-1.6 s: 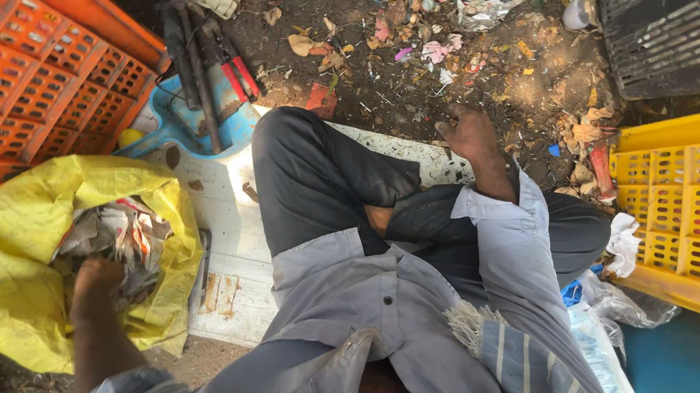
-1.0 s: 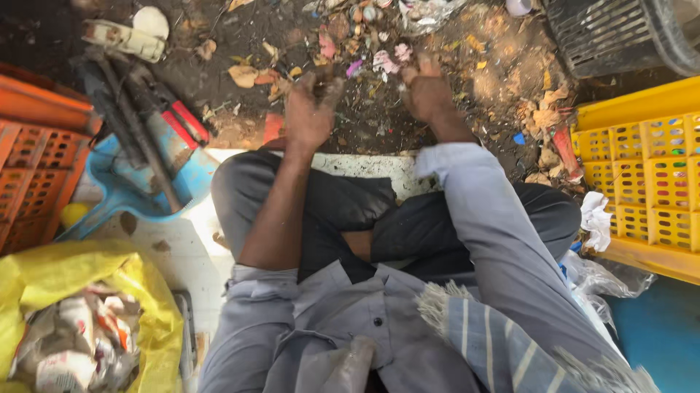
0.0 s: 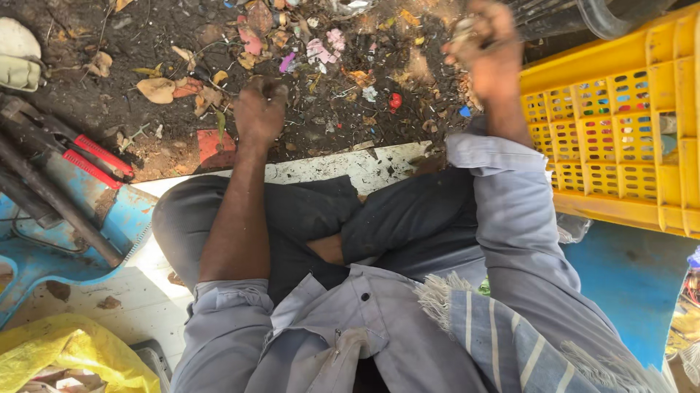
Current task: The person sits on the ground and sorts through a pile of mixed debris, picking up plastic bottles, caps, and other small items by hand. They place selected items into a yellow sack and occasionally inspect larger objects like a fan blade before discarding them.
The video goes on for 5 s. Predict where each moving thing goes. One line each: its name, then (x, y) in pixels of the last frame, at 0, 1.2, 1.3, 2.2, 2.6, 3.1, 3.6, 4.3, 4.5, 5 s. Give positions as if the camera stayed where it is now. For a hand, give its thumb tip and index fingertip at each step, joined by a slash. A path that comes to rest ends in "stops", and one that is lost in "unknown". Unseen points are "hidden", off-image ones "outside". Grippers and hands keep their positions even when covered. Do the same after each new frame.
pink and white crumpled wrapper: (324, 48) (324, 48) (319, 61) (468, 86) (458, 97) stops
left hand: (282, 88)/(276, 81) (283, 100)/(272, 96) (283, 100)/(274, 96) (287, 98)/(278, 95) (288, 100)/(279, 96) (284, 98)/(274, 92) (257, 80)/(250, 78) (255, 76)/(251, 78) (255, 80)/(251, 80) (261, 87)/(253, 85)
right hand: (460, 49)/(473, 18) (330, 65)/(341, 25) (325, 76)/(332, 47) (407, 81)/(415, 54) (514, 17)/(518, 19) (351, 143)/(338, 123) (366, 118)/(369, 106) (397, 87)/(395, 77) (390, 86)/(390, 79) (370, 111)/(373, 93)

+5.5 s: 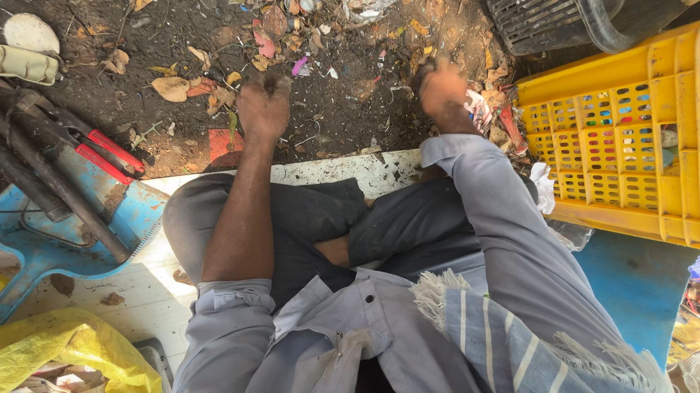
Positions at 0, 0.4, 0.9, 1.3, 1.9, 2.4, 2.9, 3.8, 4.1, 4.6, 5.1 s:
small purple plastic piece: (300, 67) (300, 67) (300, 67) (300, 67) (300, 67) (293, 54) (358, 62) (498, 79) hidden hidden hidden
flat red plastic piece: (265, 42) (265, 42) (265, 42) (265, 42) (265, 42) (265, 42) (327, 54) (464, 81) (540, 47) hidden hidden
left hand: (282, 80)/(278, 81) (289, 82)/(283, 84) (285, 83)/(278, 84) (274, 74)/(270, 77) (264, 66)/(261, 69) (220, 56)/(223, 56) (208, 56)/(210, 54) (252, 80)/(250, 81) (254, 87)/(249, 84) (255, 87)/(244, 85) (274, 75)/(266, 73)
right hand: (428, 70)/(436, 65) (398, 95)/(400, 88) (383, 74)/(380, 68) (339, 68)/(338, 63) (333, 78)/(332, 73) (298, 61)/(297, 48) (263, 44)/(274, 37) (473, 78)/(485, 89) (567, 54)/(566, 61) (456, 105)/(448, 86) (426, 163)/(417, 134)

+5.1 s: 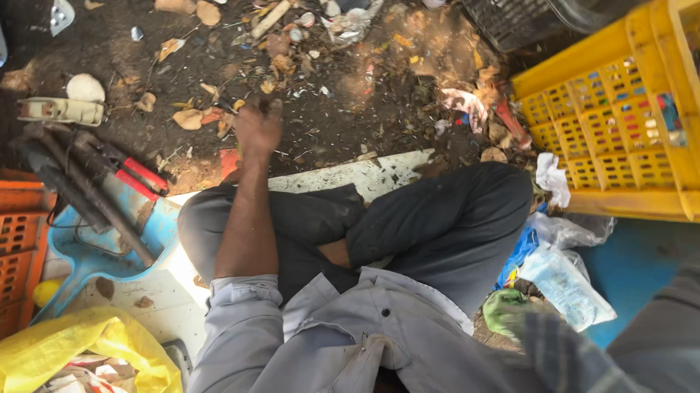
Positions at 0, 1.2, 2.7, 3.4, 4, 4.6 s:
dark ribbed plastic panel: (340, 4) (340, 4) (365, 82) hidden hidden hidden
white paper scrap: hidden (340, 28) (214, 105) hidden hidden hidden
left hand: (276, 108)/(269, 107) (277, 101)/(273, 103) (217, 82)/(225, 99) outside outside outside
right hand: (420, 171)/(407, 145) (394, 84)/(391, 57) (405, 80)/(407, 75) (643, 51)/(626, 30) (393, 157)/(391, 132) (393, 166)/(389, 142)

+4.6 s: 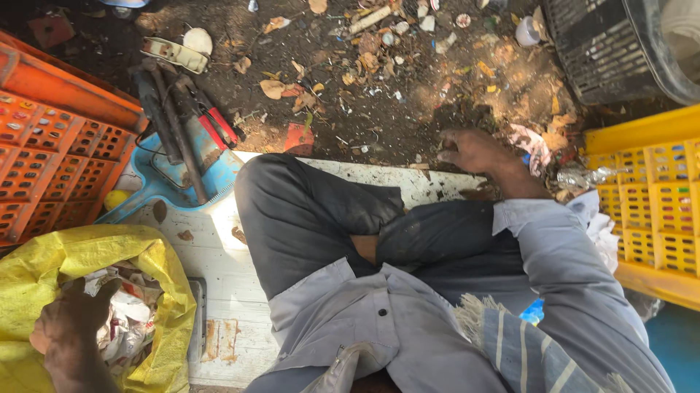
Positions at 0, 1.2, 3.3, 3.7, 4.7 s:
red and white bottle cap: (401, 27) (401, 27) (401, 27) (447, 119) hidden
left hand: (120, 285)/(83, 282) (322, 69)/(316, 65) (380, 103)/(375, 101) (378, 101)/(374, 104) (375, 99)/(374, 106)
right hand: (443, 160)/(445, 138) (334, 42)/(342, 10) (467, 121)/(472, 110) (433, 126)/(435, 115) (422, 111)/(422, 103)

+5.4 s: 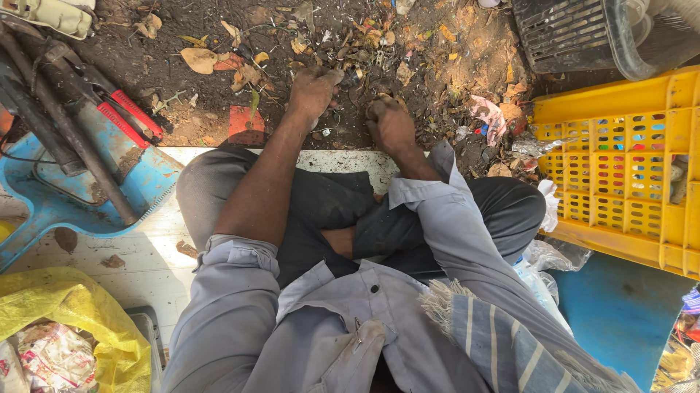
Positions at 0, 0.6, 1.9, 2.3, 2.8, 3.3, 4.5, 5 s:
red and white bottle cap: hidden (366, 98) (329, 91) (322, 92) (396, 141) hidden hidden hidden
grey bottle cap: (372, 112) hidden hidden (411, 102) (395, 126) hidden hidden hidden
left hand: (342, 71)/(338, 78) (362, 90)/(364, 97) (312, 42)/(338, 64) (308, 43)/(337, 65) (331, 66)/(355, 67) (356, 117)/(350, 105) (317, 60)/(320, 65) (325, 55)/(326, 65)
right hand: (373, 119)/(376, 114) (369, 108)/(378, 105) (355, 118)/(362, 101) (422, 81)/(406, 84) (403, 106)/(392, 114) unknown

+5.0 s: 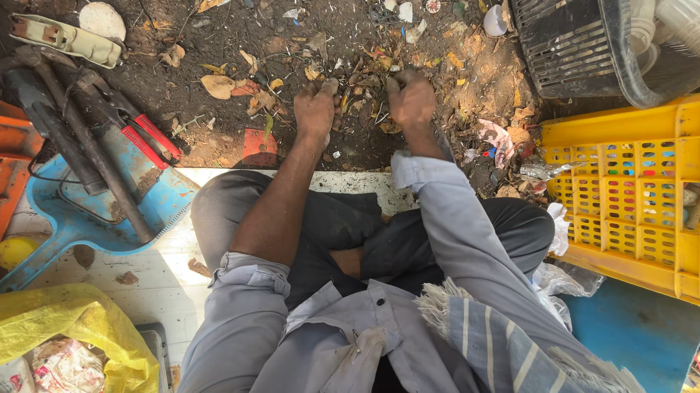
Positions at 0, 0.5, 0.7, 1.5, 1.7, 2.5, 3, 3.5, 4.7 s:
small black component: hidden hidden hidden (438, 130) (472, 163) hidden hidden hidden hidden
left hand: (333, 80)/(334, 88) (339, 82)/(339, 92) (339, 83)/(340, 90) (344, 114)/(336, 112) (341, 105)/(332, 110) (319, 112)/(317, 103) (375, 128)/(369, 115) (321, 80)/(333, 99) (315, 108)/(320, 111)
right hand: (384, 85)/(392, 82) (391, 118)/(393, 114) (377, 105)/(380, 100) (456, 112)/(446, 103) (492, 143)/(481, 136) (671, 244)/outside (403, 117)/(402, 110) (375, 109)/(370, 100) (377, 111)/(374, 105)

